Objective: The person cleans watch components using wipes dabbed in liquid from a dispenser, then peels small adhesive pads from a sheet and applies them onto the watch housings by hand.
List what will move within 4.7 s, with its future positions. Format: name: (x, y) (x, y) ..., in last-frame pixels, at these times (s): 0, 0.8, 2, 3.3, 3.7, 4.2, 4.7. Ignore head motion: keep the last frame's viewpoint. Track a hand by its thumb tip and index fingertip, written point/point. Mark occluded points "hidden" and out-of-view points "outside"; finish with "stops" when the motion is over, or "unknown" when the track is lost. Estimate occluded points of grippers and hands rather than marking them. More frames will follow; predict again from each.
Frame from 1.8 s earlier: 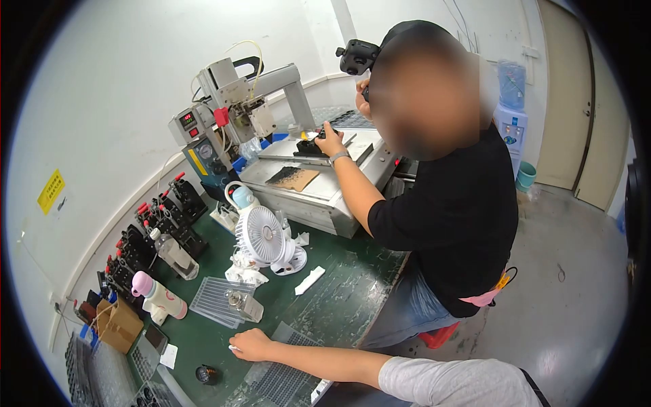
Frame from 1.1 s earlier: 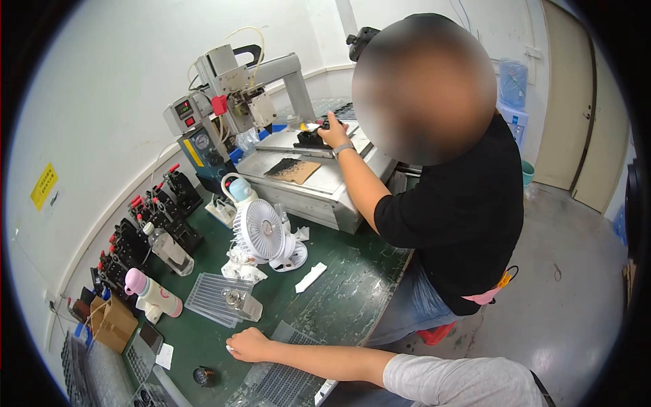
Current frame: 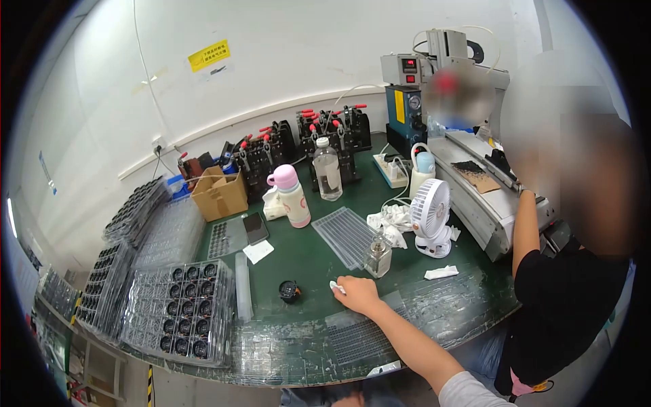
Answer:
left hand: (360, 398)/(352, 392) (327, 390)/(324, 381) outside unknown

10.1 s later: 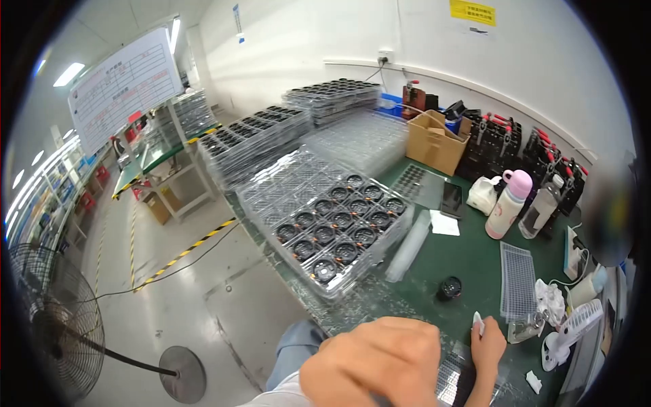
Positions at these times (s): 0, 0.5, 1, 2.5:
white cleaning wipe: (478, 322) (479, 322) (478, 323) (494, 314)
right hand: (477, 326)/(484, 329) (477, 327)/(484, 329) (477, 327)/(484, 329) (457, 366)/(466, 348)

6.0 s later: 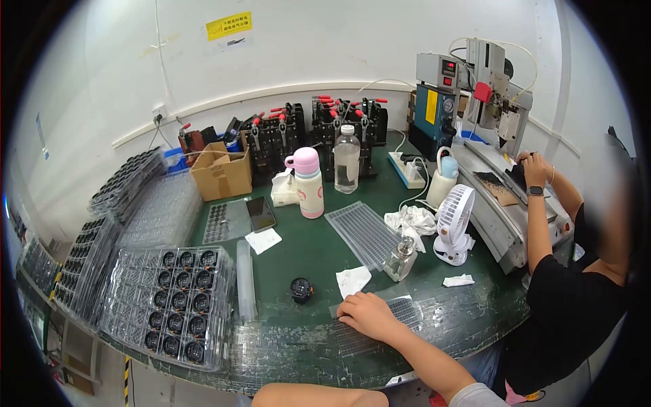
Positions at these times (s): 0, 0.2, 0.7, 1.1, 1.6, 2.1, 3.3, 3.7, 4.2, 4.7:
left hand: outside outside outside outside outside (224, 227)/(223, 217) (266, 188)/(260, 190) (296, 250)/(293, 220) (290, 282)/(294, 271) (292, 293)/(295, 281)
right hand: (343, 320)/(343, 314) (342, 319)/(343, 314) (342, 318)/(344, 314) (341, 319)/(343, 315) (341, 319)/(343, 313) (340, 315)/(342, 309) (337, 302)/(342, 298) stops

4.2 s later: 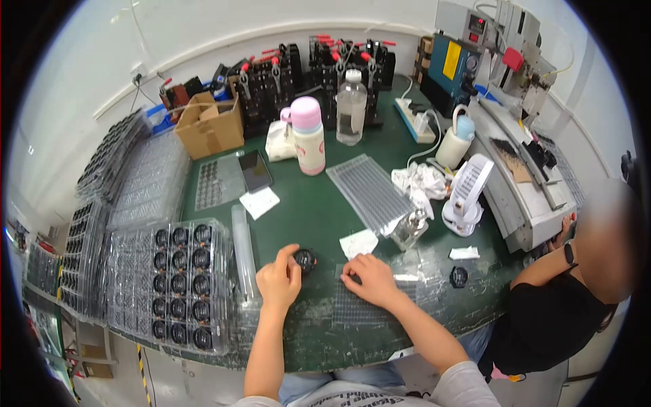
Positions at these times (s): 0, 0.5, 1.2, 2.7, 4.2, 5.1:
left hand: (293, 260)/(296, 248) (294, 268)/(297, 255) (299, 269)/(300, 259) (261, 262)/(254, 243) (299, 283)/(275, 244) (460, 280)/(458, 270)
right hand: (345, 277)/(351, 274) (346, 278)/(351, 274) (346, 278)/(349, 274) (369, 269)/(370, 244) (344, 280)/(347, 274) (344, 277)/(351, 272)

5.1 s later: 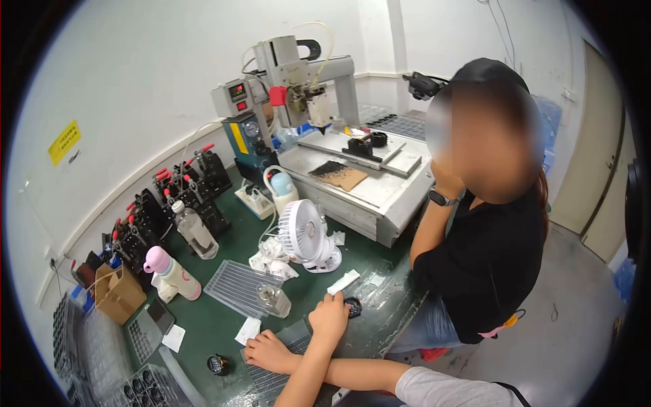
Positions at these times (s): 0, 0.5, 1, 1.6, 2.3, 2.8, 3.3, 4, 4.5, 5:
black watch housing with orange button: (351, 307) (348, 324) (240, 375) (231, 379) (236, 378) (237, 378) (238, 378) (234, 378) (235, 379) (241, 376)
left hand: (348, 307)/(338, 301) (337, 317)/(333, 313) (240, 370)/(245, 364) (222, 368)/(231, 363) (224, 369)/(234, 365) (226, 369)/(234, 364) (225, 370)/(232, 364) (221, 369)/(230, 362) (223, 368)/(230, 362) (229, 366)/(238, 358)
right hand: (250, 363)/(252, 356) (251, 361)/(250, 356) (252, 361)/(248, 356) (238, 367)/(238, 367) (240, 378)/(238, 375) (240, 377)/(238, 375) (243, 378)/(240, 374) (241, 380)/(241, 374) (241, 381)/(246, 372) (251, 341)/(244, 334)

